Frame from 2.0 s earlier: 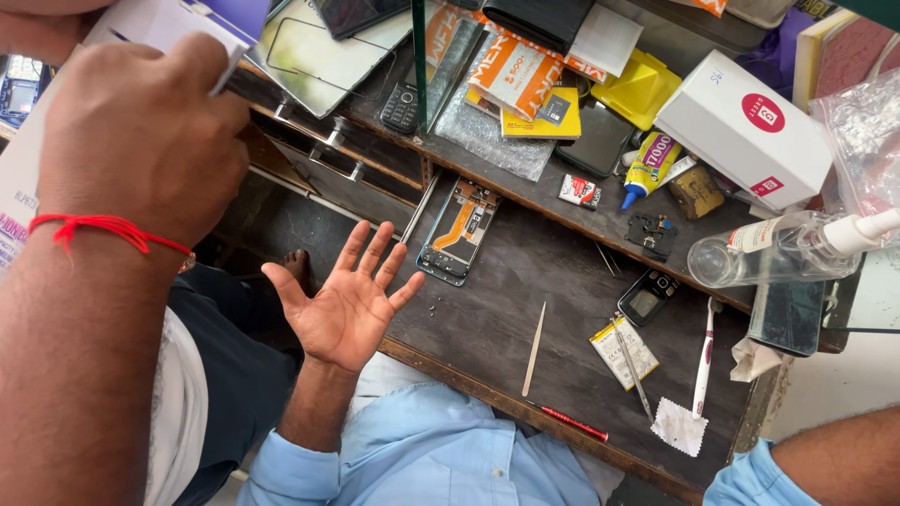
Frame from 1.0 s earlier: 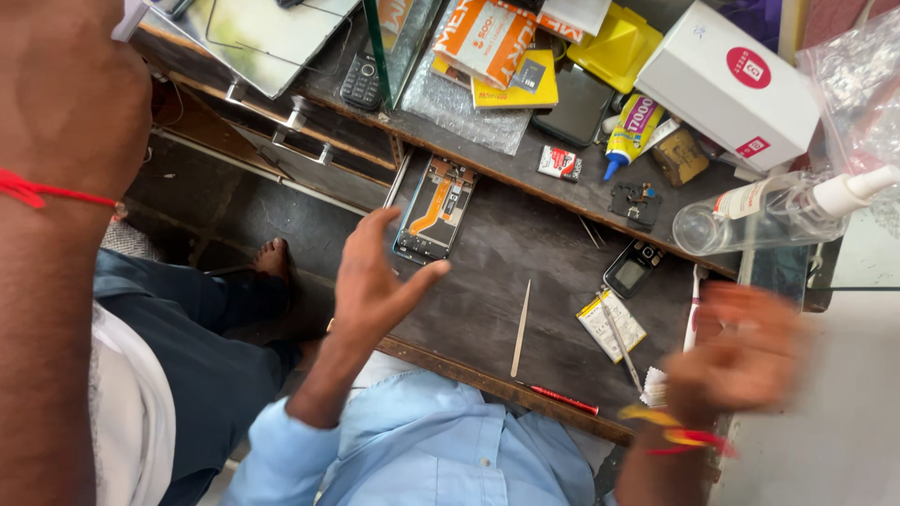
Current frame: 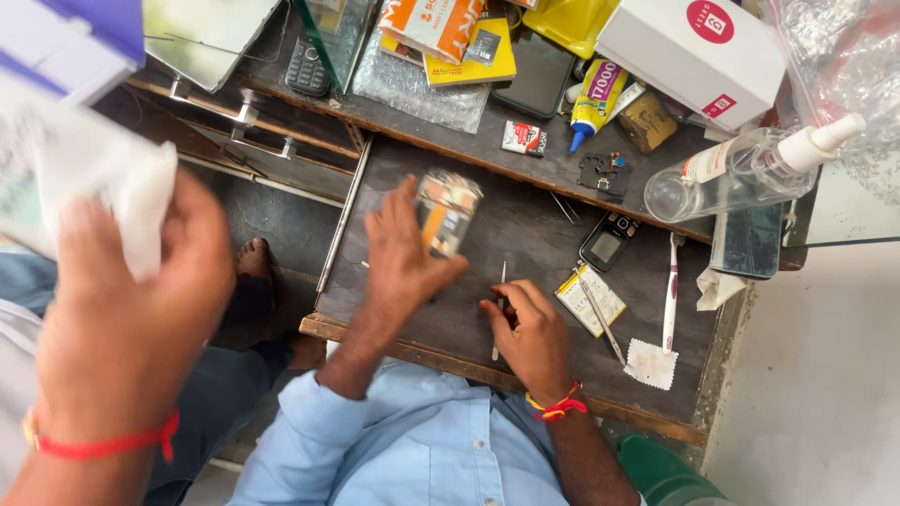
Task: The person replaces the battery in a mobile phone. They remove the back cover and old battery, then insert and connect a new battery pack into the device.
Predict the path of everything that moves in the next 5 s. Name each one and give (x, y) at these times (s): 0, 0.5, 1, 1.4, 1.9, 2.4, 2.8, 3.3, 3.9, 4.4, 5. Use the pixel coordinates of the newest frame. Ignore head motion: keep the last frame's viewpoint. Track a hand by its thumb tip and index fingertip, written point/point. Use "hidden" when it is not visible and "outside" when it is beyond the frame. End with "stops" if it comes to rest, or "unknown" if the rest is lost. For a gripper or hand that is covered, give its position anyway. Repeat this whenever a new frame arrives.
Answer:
opened smartphone with orange flex cable: (442, 222) (490, 250) (484, 259) stops
white and yellow battery with green sticker: hidden hidden hidden (148, 174) (148, 174) (148, 174) (399, 282) (403, 288) (401, 286) (317, 295) (257, 323)
thin metal pry tool: (501, 306) (544, 291) stops
left hand: (456, 259)/(408, 177) (69, 212)/(156, 166) (57, 195)/(97, 167) (96, 184)/(133, 170) (249, 243)/(296, 226) (356, 288)/(409, 267) (315, 277)/(414, 240) (368, 272)/(426, 246) (373, 283)/(425, 253) (263, 288)/(341, 253) (164, 333)/(267, 292)
right hand: (483, 306)/(494, 292) (541, 309)/(540, 297) (535, 311)/(540, 301) (537, 315)/(542, 308) (534, 327)/(531, 310) (535, 298)/(489, 293) (526, 294)/(484, 289) (549, 303)/(512, 298) (549, 338)/(516, 336) (526, 356)/(500, 352) (747, 364)/(618, 328)

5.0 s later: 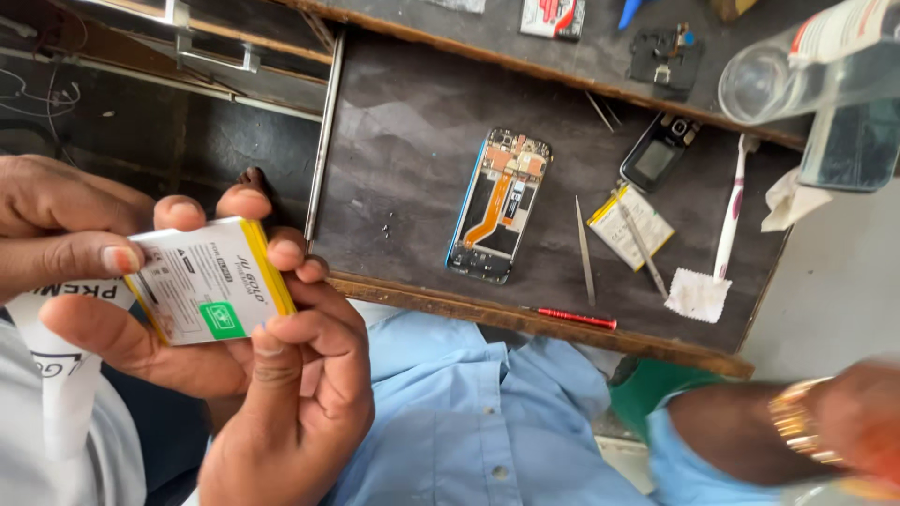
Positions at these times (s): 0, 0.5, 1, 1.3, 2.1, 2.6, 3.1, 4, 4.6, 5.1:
white and yellow battery with green sticker: (208, 282) (234, 287) (237, 280) (229, 274) hidden hidden hidden hidden hidden outside
left hand: (59, 326)/(193, 259) (83, 324)/(220, 262) (105, 311)/(231, 252) (114, 304)/(220, 237) (237, 279)/(362, 233) (315, 209)/(300, 197) (433, 254)/(422, 227) (495, 302)/(476, 246) (505, 311)/(489, 308) (507, 313)/(491, 310)
right hand: outside/(693, 276) (648, 269)/(577, 251) (564, 300)/(529, 294) (562, 300)/(528, 297) (584, 279)/(570, 271) (628, 295)/(622, 289) (554, 268)/(561, 242) (540, 225)/(534, 192) (531, 259)/(547, 236) (534, 265)/(539, 254)

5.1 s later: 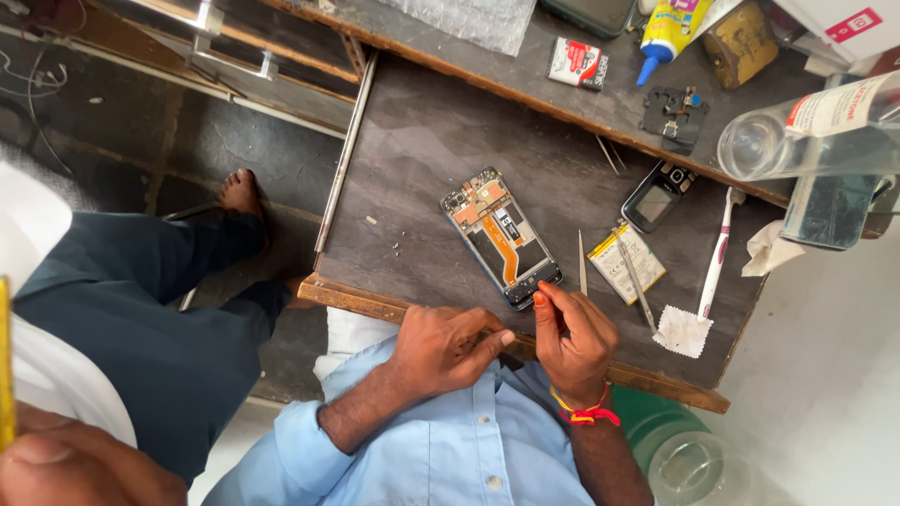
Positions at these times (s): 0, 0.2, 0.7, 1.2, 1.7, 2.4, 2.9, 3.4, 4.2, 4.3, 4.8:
left hand: (512, 340)/(494, 336) (511, 343)/(494, 339) (511, 344)/(496, 339) (509, 346)/(493, 341) (509, 341)/(491, 339) (511, 340)/(491, 337) (511, 339)/(492, 336) (512, 337)/(493, 334) (512, 338)/(493, 334) (511, 340)/(494, 336) (476, 336)/(470, 279)
right hand: (538, 294)/(543, 283) (542, 294)/(546, 286) (543, 299)/(549, 289) (543, 302)/(549, 290) (541, 301)/(547, 289) (542, 301)/(549, 287) (542, 298)/(549, 286) (543, 298)/(550, 287) (542, 296)/(548, 284) (541, 296)/(547, 284) (561, 287)/(544, 267)

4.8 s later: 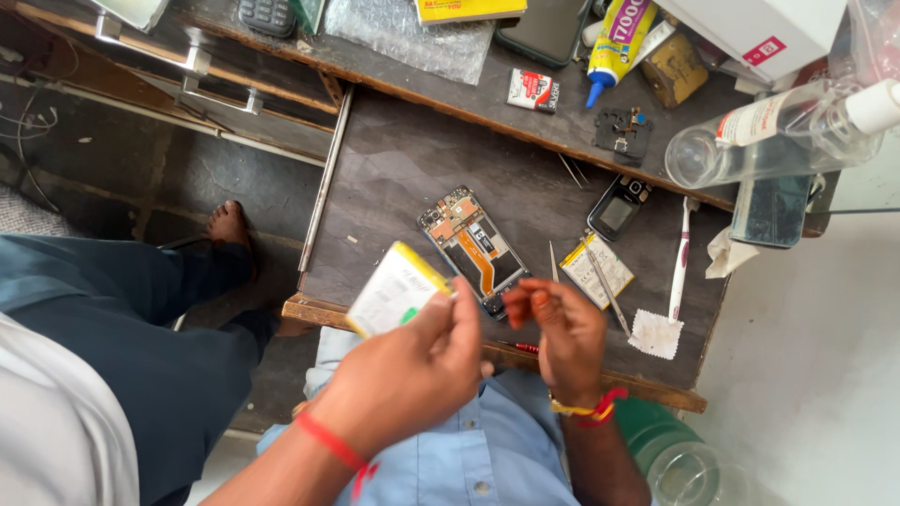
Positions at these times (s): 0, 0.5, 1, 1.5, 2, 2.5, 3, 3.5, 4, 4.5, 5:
opened smartphone with orange flex cable: (472, 249) (472, 249) (472, 249) (472, 249) (472, 249) (472, 249) (472, 249) (472, 249) (472, 249) (472, 249) (496, 272)
white and yellow battery with green sticker: (398, 294) (456, 293) (480, 308) (579, 367) (563, 316) (565, 310) (551, 297) (538, 258) (562, 317) (586, 311) (513, 283)
left hand: (457, 339)/(449, 286) (481, 285)/(486, 285) (486, 310)/(512, 299) outside (371, 272)/(336, 238) (427, 304)/(433, 309) (169, 276)/(285, 274) (94, 299)/(189, 201) (371, 262)/(357, 266) (467, 238)/(462, 213) (449, 286)/(512, 190)
right hand: (535, 294)/(520, 278) (546, 250)/(437, 258) (562, 282)/(467, 278) (641, 350)/(569, 323) (567, 318)/(558, 286) (568, 313)/(574, 282) (554, 304)/(560, 272) (541, 265)/(548, 234) (563, 323)/(568, 293) (595, 314)/(596, 284) (524, 272)/(525, 256)

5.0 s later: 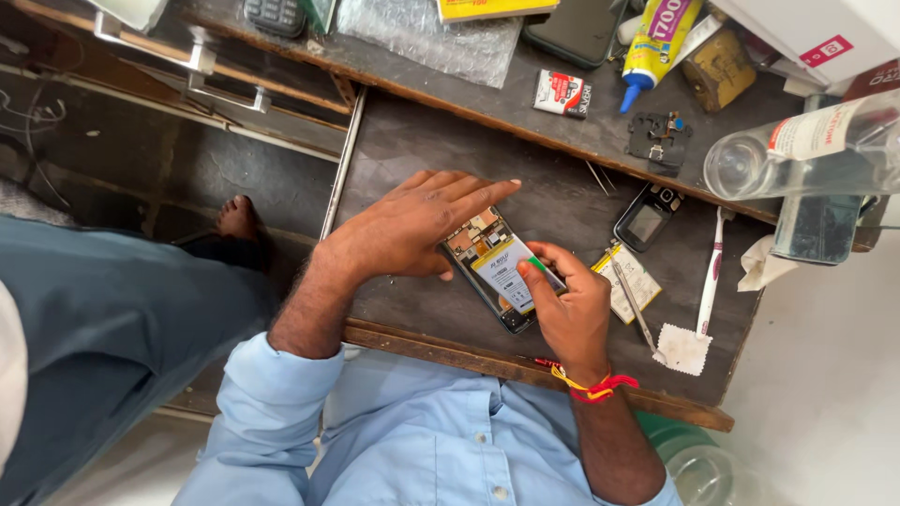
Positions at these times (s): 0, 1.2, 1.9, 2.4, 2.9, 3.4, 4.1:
left hand: (444, 276)/(515, 179) (451, 258)/(499, 171) (463, 260)/(497, 173) (458, 262)/(496, 172) (457, 258)/(497, 173) (454, 269)/(496, 177) (456, 267)/(496, 180)
right hand: (523, 264)/(525, 246) (513, 259)/(520, 241) (507, 260)/(512, 244) (501, 262)/(511, 237) (514, 264)/(515, 239) (539, 276)/(539, 255) (531, 278)/(524, 263)

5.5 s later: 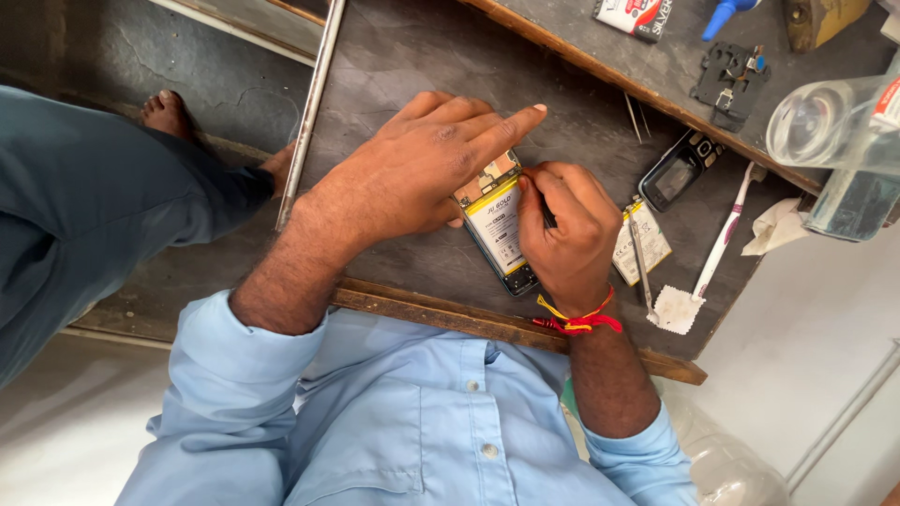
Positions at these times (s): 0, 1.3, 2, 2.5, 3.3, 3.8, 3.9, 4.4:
left hand: (460, 208)/(538, 107) (491, 220)/(538, 91) (489, 207)/(536, 93) (491, 211)/(533, 89) stops
right hand: (525, 179)/(529, 174) (534, 234)/(539, 210) (529, 214)/(516, 179) (546, 207)/(542, 178) (511, 213)/(519, 180) (507, 212)/(513, 178) (507, 211)/(512, 176) (519, 200)/(529, 174)

